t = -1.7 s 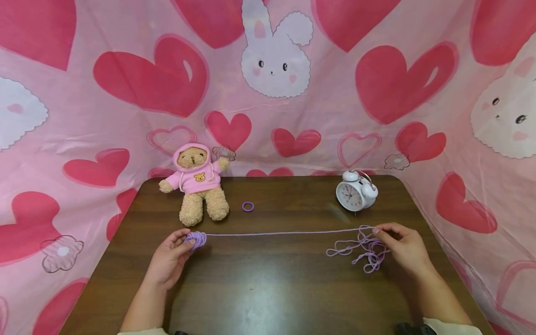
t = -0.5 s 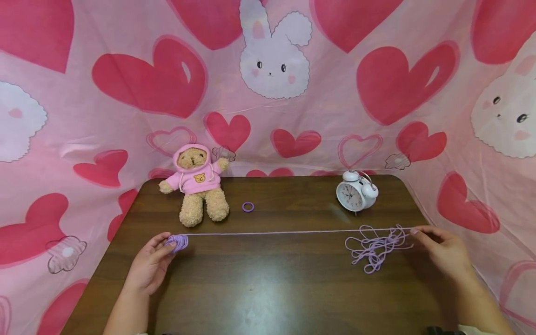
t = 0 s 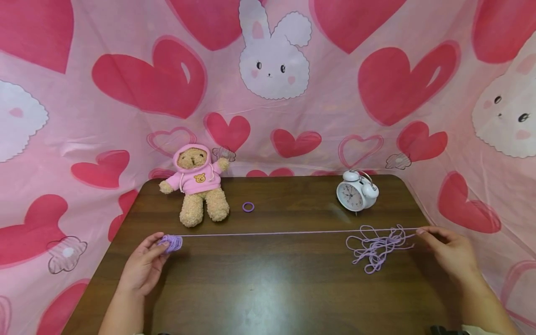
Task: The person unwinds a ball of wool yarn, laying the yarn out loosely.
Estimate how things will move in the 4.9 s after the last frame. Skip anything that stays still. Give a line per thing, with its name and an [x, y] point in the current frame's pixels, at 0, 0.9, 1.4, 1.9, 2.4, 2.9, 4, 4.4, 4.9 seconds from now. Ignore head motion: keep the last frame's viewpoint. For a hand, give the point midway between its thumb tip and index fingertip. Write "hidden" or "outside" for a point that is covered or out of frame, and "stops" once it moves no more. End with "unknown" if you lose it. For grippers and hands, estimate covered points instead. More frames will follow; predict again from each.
ball of purple yarn: [172, 243] [168, 240] [169, 243] [173, 244] [174, 243] [174, 243] [191, 240] [199, 237] [209, 235]
left hand: [161, 241] [156, 240] [157, 241] [162, 242] [163, 241] [163, 241] [182, 238] [190, 236] [201, 235]
right hand: [422, 234] [423, 237] [418, 241] [414, 245] [415, 243] [414, 240] [360, 232] [339, 231] [313, 232]

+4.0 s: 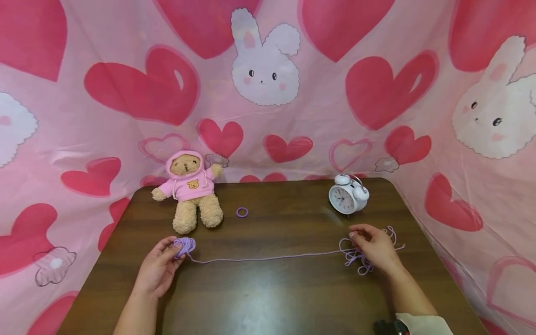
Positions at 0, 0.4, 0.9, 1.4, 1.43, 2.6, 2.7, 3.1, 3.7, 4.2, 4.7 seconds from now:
ball of purple yarn: [185, 246] [193, 243] [203, 241] [218, 239] [220, 239] [254, 236] [254, 236] [253, 238] [246, 240] [242, 243] [236, 244]
left hand: [176, 245] [184, 242] [195, 240] [211, 237] [212, 237] [249, 234] [249, 234] [248, 237] [241, 239] [237, 241] [232, 243]
right hand: [352, 234] [332, 233] [307, 234] [284, 238] [282, 239] [254, 255] [254, 255] [258, 253] [267, 247] [279, 243] [285, 244]

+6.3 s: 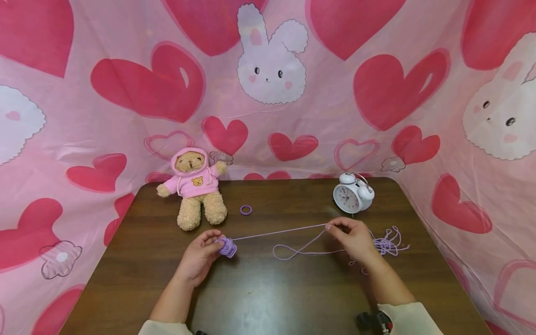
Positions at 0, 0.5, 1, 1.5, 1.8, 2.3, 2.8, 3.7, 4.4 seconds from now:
ball of purple yarn: [227, 247] [223, 242] [218, 238] [210, 248] [207, 248] [203, 246] [201, 245] [184, 254] [178, 253]
left hand: [220, 241] [214, 239] [207, 238] [203, 238] [204, 237] [203, 239] [198, 239] [178, 245] [172, 244]
right hand: [329, 229] [338, 233] [350, 234] [362, 229] [368, 228] [381, 227] [393, 229] [409, 228] [413, 228]

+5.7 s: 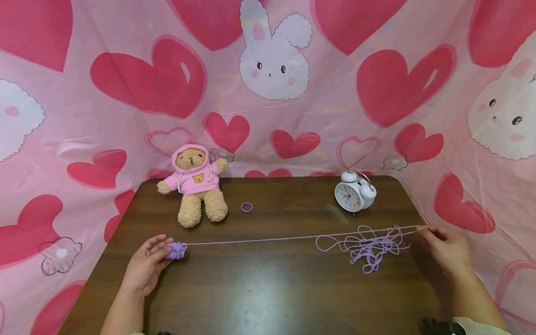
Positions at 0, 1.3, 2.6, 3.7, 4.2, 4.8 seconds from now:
ball of purple yarn: [176, 250] [179, 247] [184, 242] [193, 240] [202, 235] [222, 236]
left hand: [165, 243] [172, 240] [178, 240] [187, 239] [198, 234] [217, 235]
right hand: [421, 232] [410, 242] [395, 228] [340, 225] [319, 227] [294, 234]

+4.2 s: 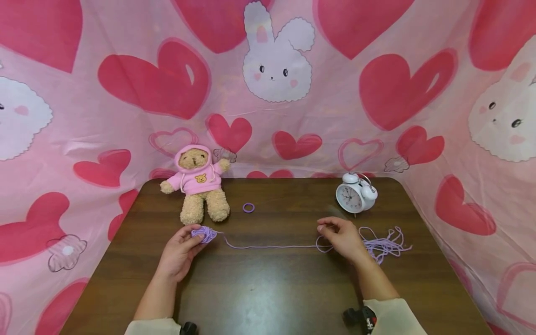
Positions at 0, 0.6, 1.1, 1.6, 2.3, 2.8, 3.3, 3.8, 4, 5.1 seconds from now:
ball of purple yarn: [204, 234] [224, 235] [238, 237] [249, 241] [250, 241] [243, 238] [234, 237] [221, 239] [217, 238] [201, 235]
left hand: [200, 233] [219, 234] [234, 236] [246, 239] [246, 239] [238, 238] [226, 237] [213, 238] [210, 238] [194, 234]
right hand: [320, 228] [295, 234] [279, 240] [266, 245] [268, 244] [276, 245] [290, 245] [303, 240] [308, 240] [351, 237]

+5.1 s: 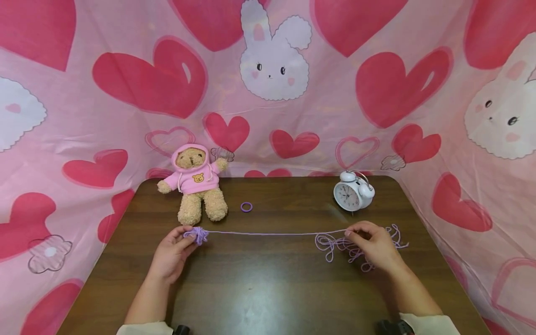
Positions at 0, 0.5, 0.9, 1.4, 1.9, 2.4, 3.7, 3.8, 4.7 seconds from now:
ball of purple yarn: [198, 234] [193, 235] [188, 235] [181, 235] [170, 238] [164, 238] [168, 238] [168, 238] [180, 237]
left hand: [192, 234] [186, 233] [181, 234] [173, 234] [162, 236] [154, 238] [158, 238] [158, 238] [172, 235]
right hand: [349, 235] [374, 233] [393, 234] [415, 238] [425, 239] [427, 242] [426, 242] [426, 241] [377, 227]

